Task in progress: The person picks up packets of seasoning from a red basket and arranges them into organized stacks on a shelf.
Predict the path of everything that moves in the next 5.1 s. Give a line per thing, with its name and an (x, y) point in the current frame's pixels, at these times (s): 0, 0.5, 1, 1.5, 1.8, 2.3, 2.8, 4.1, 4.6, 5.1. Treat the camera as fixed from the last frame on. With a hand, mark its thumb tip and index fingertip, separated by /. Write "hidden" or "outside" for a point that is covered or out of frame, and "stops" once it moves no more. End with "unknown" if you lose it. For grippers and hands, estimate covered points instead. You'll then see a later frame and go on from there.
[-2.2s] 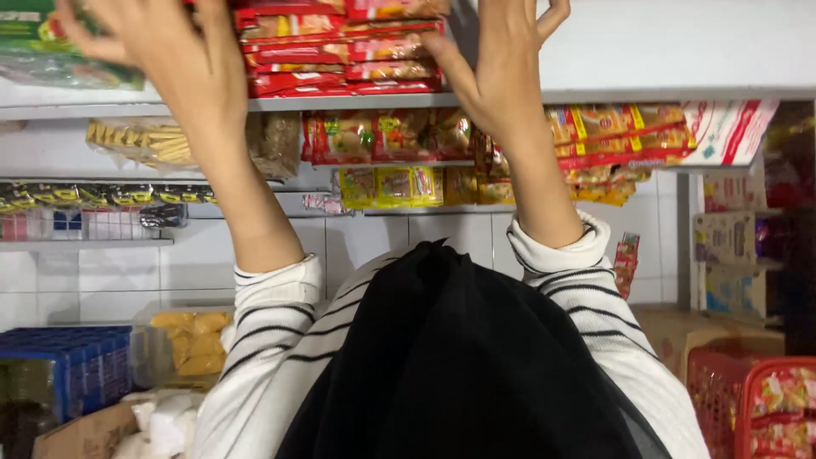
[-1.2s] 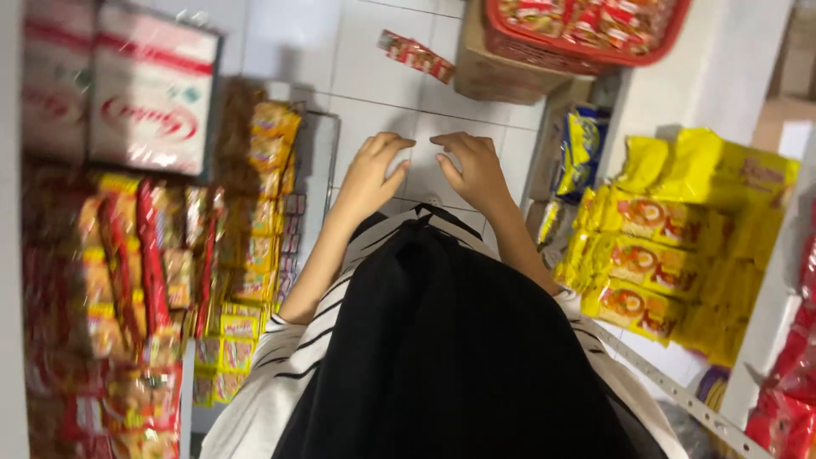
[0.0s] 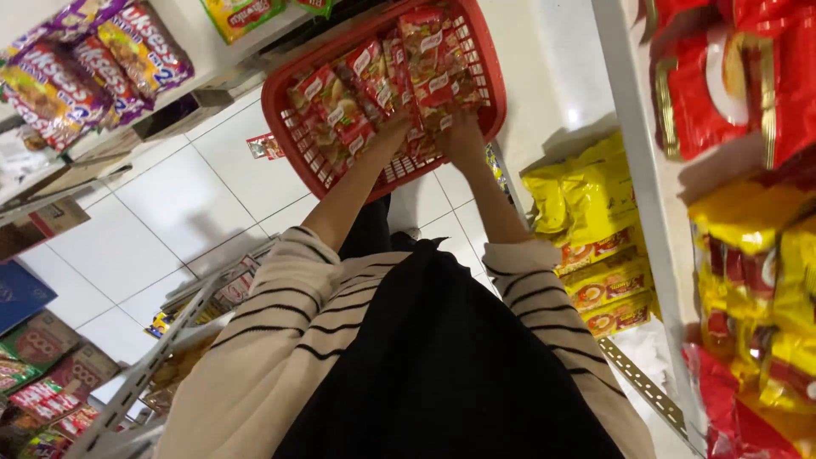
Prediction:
bunch of red Royco beef seasoning packets: (436, 70) (423, 92) (446, 120) (457, 283) (398, 382) outside outside outside outside outside
left hand: (417, 117)/(417, 106) (419, 115)/(410, 98) (417, 197)/(415, 163) (440, 279)/(466, 246) (381, 409)/(401, 355) outside outside unknown
right hand: (439, 134)/(451, 102) (431, 125)/(431, 113) (459, 162)/(454, 122) (473, 323)/(536, 317) (419, 422)/(420, 421) outside outside outside outside unknown

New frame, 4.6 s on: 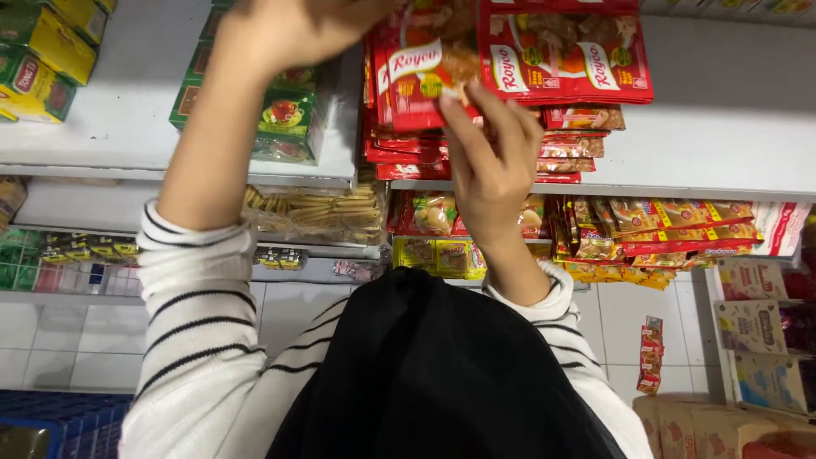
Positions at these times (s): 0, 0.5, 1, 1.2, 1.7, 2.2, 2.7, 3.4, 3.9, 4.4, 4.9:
bunch of red Royco beef seasoning packets: (428, 57) (413, 71) stops

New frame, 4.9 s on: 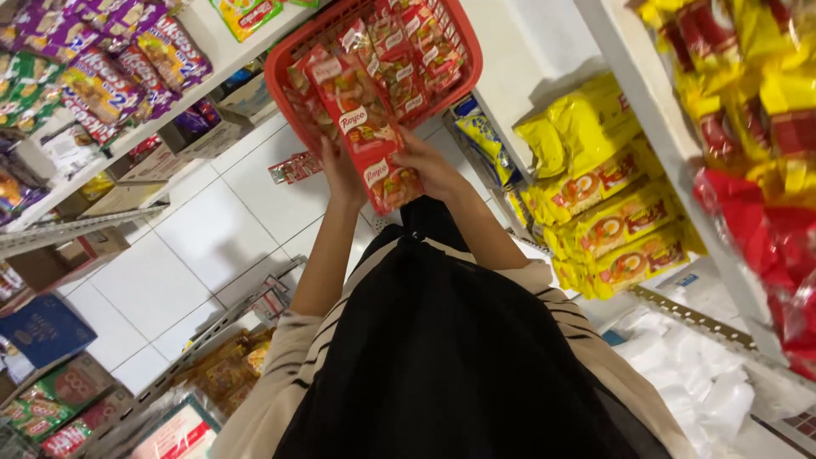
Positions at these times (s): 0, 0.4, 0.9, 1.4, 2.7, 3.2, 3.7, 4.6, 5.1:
bunch of red Royco beef seasoning packets: (365, 130) (365, 184) (404, 266) (462, 429) outside outside outside hidden hidden
left hand: (324, 137)/(357, 115) (338, 183)/(373, 150) (362, 274)/(401, 227) (432, 446)/(452, 400) outside outside outside outside (443, 364)/(435, 344)
right hand: (396, 158)/(387, 126) (414, 188)/(441, 147) (440, 339)/(428, 314) (532, 380)/(503, 354) outside outside unknown

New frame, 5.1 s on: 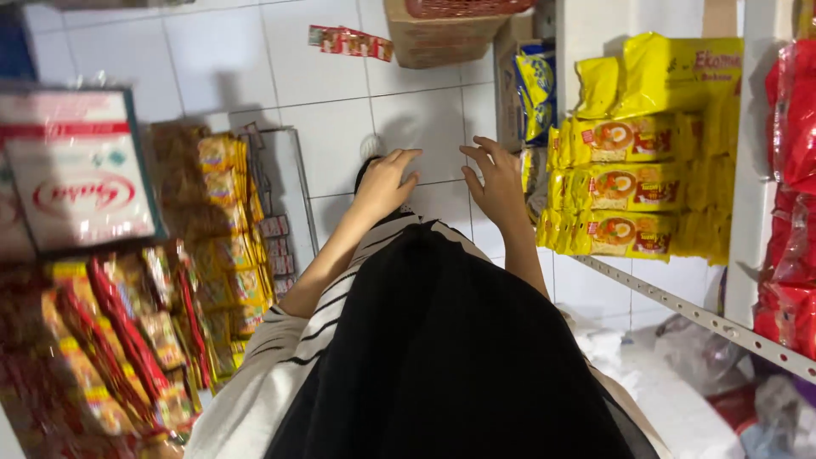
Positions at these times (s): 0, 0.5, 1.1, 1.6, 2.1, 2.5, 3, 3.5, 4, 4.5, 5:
bunch of red Royco seasoning packets: hidden hidden outside outside outside outside (299, 62) (267, 301) (254, 448) outside outside
left hand: (416, 174)/(418, 150) (427, 21)/(434, 6) outside outside outside outside (276, 81)/(301, 32) (265, 322)/(243, 277) (301, 410)/(269, 372) outside outside
right hand: (464, 169)/(463, 148) (464, 6)/outside outside outside outside outside (331, 43)/outside (377, 278)/(334, 285) (247, 429)/(169, 438) outside outside

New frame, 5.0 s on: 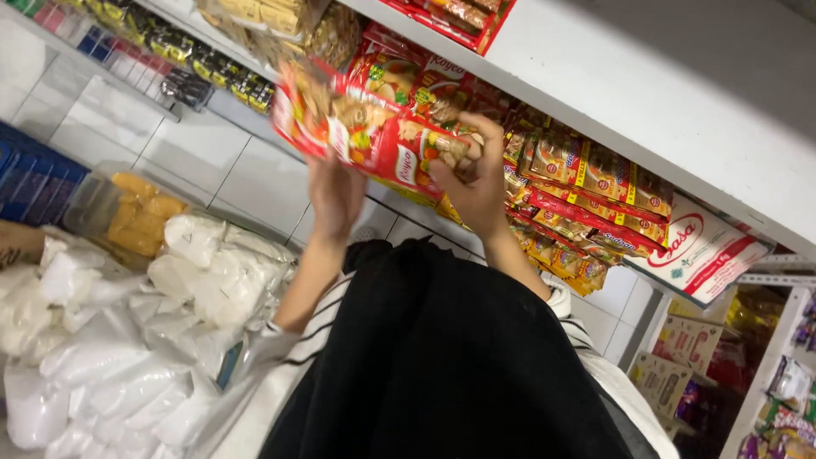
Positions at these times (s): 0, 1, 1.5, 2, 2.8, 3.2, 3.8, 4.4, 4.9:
bunch of red Royco seasoning packets: (376, 134) outside outside outside hidden hidden hidden hidden hidden

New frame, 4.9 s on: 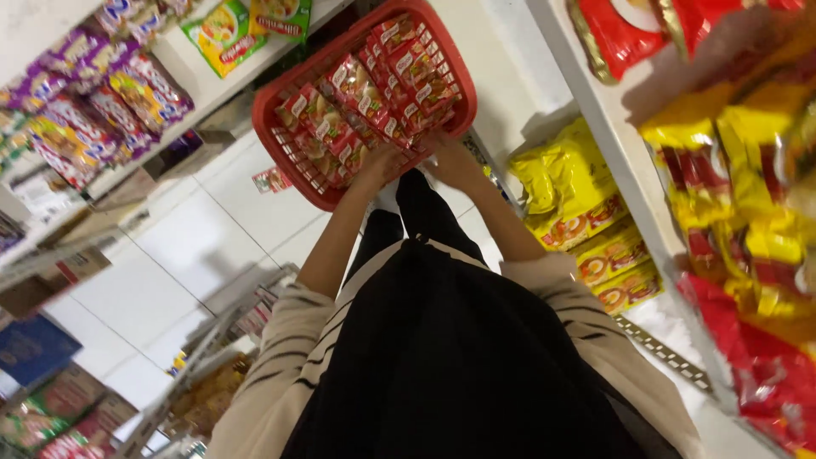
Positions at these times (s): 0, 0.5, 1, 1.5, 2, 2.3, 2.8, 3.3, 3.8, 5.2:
bunch of red Royco seasoning packets: (418, 79) (406, 71) (395, 82) (383, 150) (403, 226) (373, 252) (399, 330) (419, 414) outside hidden
left hand: (396, 148)/(401, 147) (405, 127)/(410, 126) (362, 124)/(391, 122) (360, 147)/(391, 138) (374, 206)/(429, 187) (317, 233)/(381, 227) (353, 316)/(407, 302) (397, 444)/(431, 411) outside unknown
right hand: (423, 164)/(418, 137) (416, 107)/(415, 69) (390, 157)/(384, 145) (378, 200)/(384, 139) (414, 288)/(416, 292) (391, 351)/(386, 348) (422, 383)/(441, 353) (432, 429)/(428, 440) outside/(334, 454) unknown

